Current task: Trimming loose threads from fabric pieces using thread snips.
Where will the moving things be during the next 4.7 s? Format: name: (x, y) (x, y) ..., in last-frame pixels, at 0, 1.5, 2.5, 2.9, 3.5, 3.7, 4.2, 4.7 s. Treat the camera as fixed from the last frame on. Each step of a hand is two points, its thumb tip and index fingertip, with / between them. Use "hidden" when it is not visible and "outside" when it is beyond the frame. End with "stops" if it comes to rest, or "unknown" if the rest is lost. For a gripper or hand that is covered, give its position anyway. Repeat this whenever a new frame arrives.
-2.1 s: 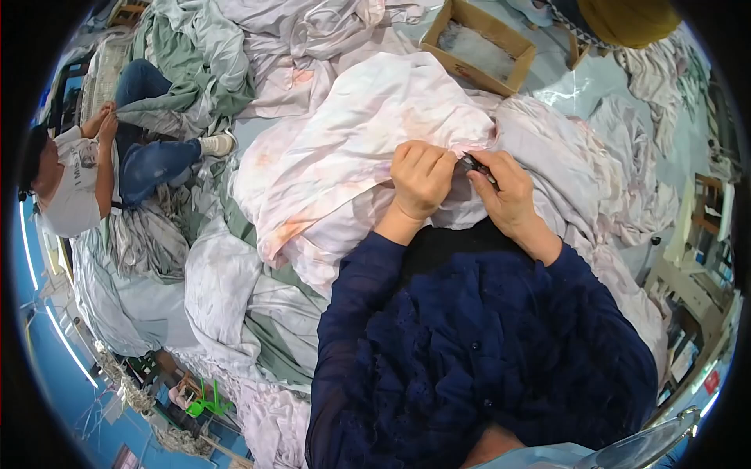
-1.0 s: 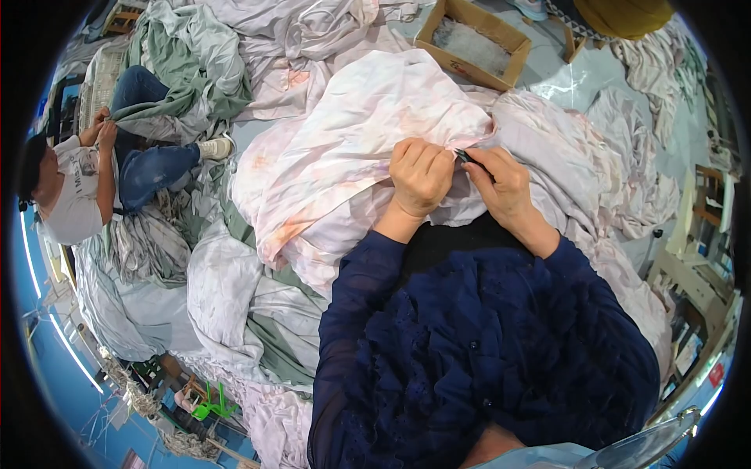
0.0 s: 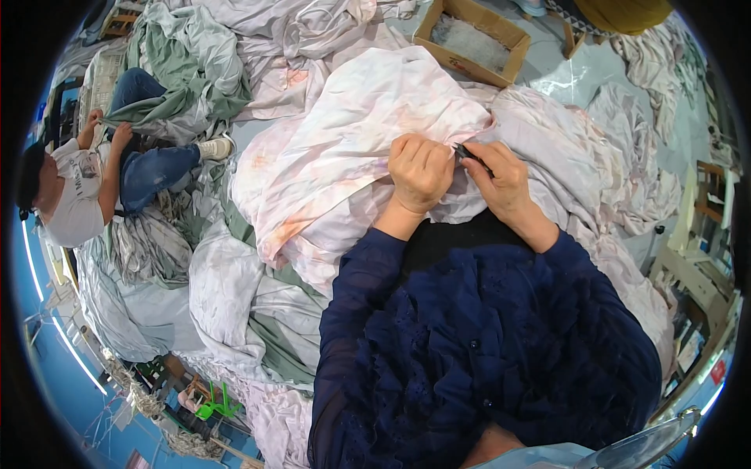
pale pink floral fabric: (361, 141) (355, 143) (352, 144) (352, 144) (348, 145) stops
black thread snips: (472, 157) (458, 138) (453, 135) (468, 127) (477, 127) (452, 132) (454, 131) (442, 98)
left hand: (447, 150)/(448, 152) (432, 132)/(434, 134) (429, 130)/(433, 132) (425, 127)/(429, 130) (419, 132)/(424, 133) (421, 136)/(425, 136) (426, 138)/(429, 140) (433, 141)/(434, 141)
right hand: (469, 163)/(471, 146) (454, 145)/(454, 127) (447, 139)/(447, 126) (461, 131)/(457, 119) (459, 132)/(459, 111) (444, 139)/(441, 123) (456, 134)/(451, 121) (446, 107)/(442, 96)

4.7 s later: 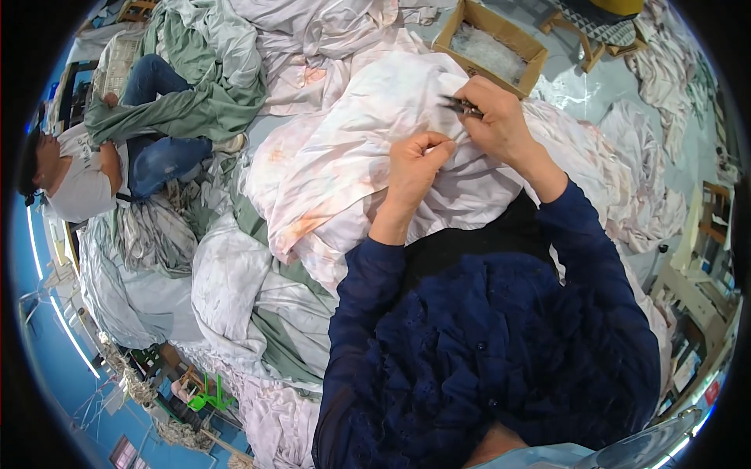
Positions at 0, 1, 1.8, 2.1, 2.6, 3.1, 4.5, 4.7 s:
pale pink floral fabric: (364, 149) hidden (426, 147) (389, 140) (391, 157) (369, 140) (291, 246) (290, 232)
black thread snips: (464, 107) (462, 147) (533, 120) (528, 129) (516, 126) (503, 160) hidden (494, 40)
right hand: (467, 116)/(464, 105) (461, 152)/(461, 140) (528, 122)/(525, 112) (523, 126)/(518, 123) (496, 130)/(495, 110) (489, 180)/(481, 158) (416, 173)/(401, 172) (474, 60)/(463, 53)

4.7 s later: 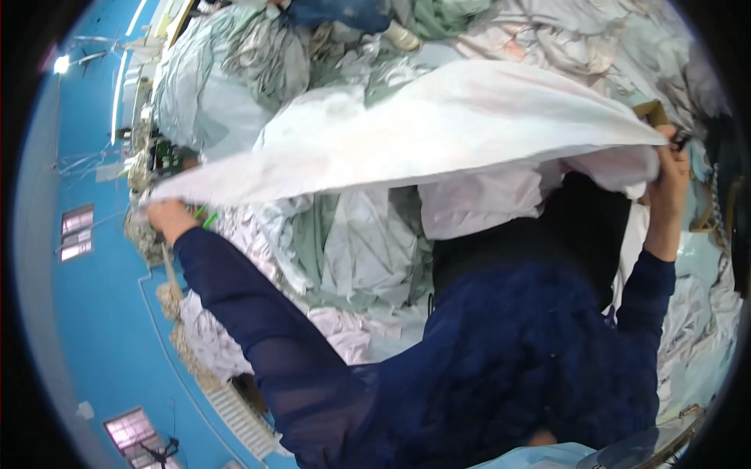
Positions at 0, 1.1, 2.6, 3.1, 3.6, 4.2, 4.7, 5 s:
pale pink floral fabric: (452, 129) (504, 122) (562, 122) (507, 136) (570, 150) (539, 162) (540, 174) (546, 175)
black thread snips: (678, 141) (664, 103) hidden hidden (677, 279) (641, 279) (655, 303) (675, 309)
left hand: (177, 201)/(167, 198) (215, 135)/(218, 125) (362, 21)/(360, 12) (601, 222)/(609, 208) (458, 106)/(462, 94) (357, 138)/(347, 138) (352, 141)/(343, 151) (345, 147)/(340, 158)
right hand: (660, 141)/(657, 131) (650, 99)/(646, 99) unknown

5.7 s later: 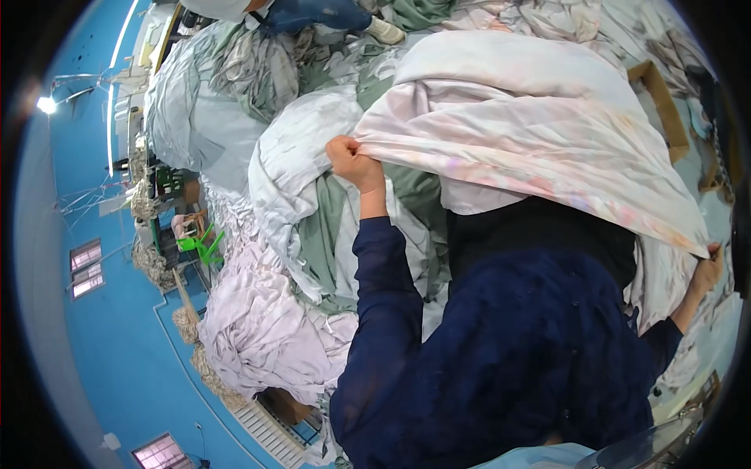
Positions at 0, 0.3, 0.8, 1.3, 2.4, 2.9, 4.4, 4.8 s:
pale pink floral fabric: (522, 135) (538, 133) (577, 147) (545, 126) (540, 125) (532, 133) (530, 96) (531, 94)
black thread snips: (703, 272) (705, 269) (707, 265) (703, 186) (719, 202) (720, 201) (465, 92) (444, 107)
left hand: (357, 141)/(356, 147) (358, 143)/(358, 142) (336, 128)/(331, 129) (393, 83)/(389, 75) (531, 142)/(532, 141) (459, 138)/(456, 128) (435, 91)/(435, 99) (440, 90)/(441, 98)
right hand: (708, 249)/(709, 247) (711, 260)/(713, 258) (705, 254)/(710, 256) (690, 185)/(690, 189) (710, 203)/(710, 202) (712, 201)/(710, 199) (459, 99)/(463, 94) (449, 113)/(450, 104)

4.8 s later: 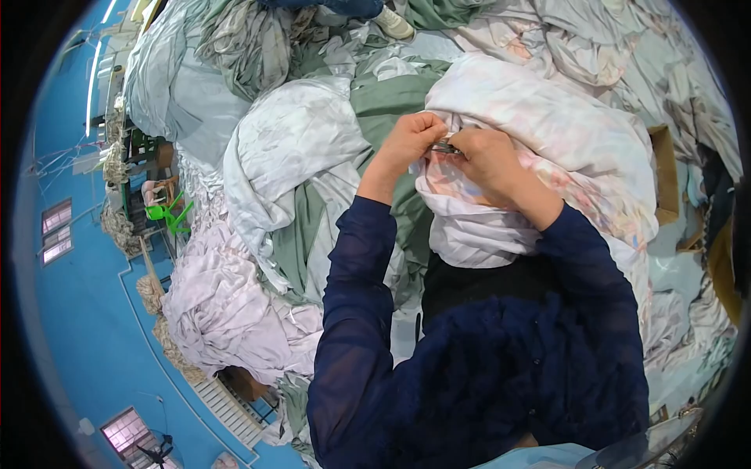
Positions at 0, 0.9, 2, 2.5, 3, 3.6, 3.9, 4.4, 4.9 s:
pale pink floral fabric: (540, 147) (551, 179) (556, 185) (548, 175) (535, 163) (532, 161) (533, 169) (587, 234) (575, 229)
black thread snips: (446, 148) (699, 192) (639, 258) (664, 244) (555, 176) (538, 205) (570, 224) hidden (728, 303)
left hand: (446, 126)/(444, 135) (462, 219)/(456, 179) (437, 130)/(437, 137) (443, 132)/(441, 137) (457, 161)/(455, 160) (463, 170)/(457, 167) (475, 187)/(471, 180) (465, 131)/(458, 120) (336, 175)/(331, 150)
right hand: (450, 156)/(454, 146) (690, 185)/(690, 191) (627, 259)/(631, 252) (655, 235)/(655, 232) (541, 184)/(547, 158) (537, 204)/(539, 191) (549, 234)/(555, 224) unknown

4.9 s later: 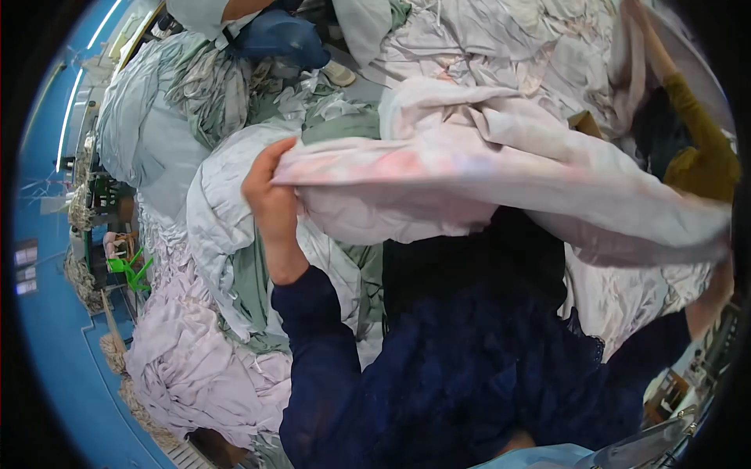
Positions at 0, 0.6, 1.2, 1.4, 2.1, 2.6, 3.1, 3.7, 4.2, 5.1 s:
pale pink floral fabric: (493, 170) (478, 175) (477, 172) (476, 172) (482, 159) (487, 147) stops
black thread snips: (681, 196) (646, 166) (641, 168) (642, 168) (568, 167) (476, 173) (471, 169) (479, 164) (472, 164) (478, 163)
left hand: (292, 163)/(289, 140) (342, 159)/(343, 164) (345, 159)/(344, 167) (343, 161)/(341, 168) (442, 154)/(438, 144) (454, 168)/(457, 167) (459, 169)/(458, 170) (455, 165)/(455, 171) (457, 166)/(455, 171) (456, 162)/(458, 165)
right hand: (730, 231)/(731, 229) (635, 165)/(641, 171) (630, 166)/(636, 170) (630, 168)/(636, 171) (543, 152)/(541, 140) (463, 171)/(465, 161) (467, 170)/(470, 163) (467, 166)/(469, 160) (470, 168)/(472, 163) (474, 169)/(477, 153)

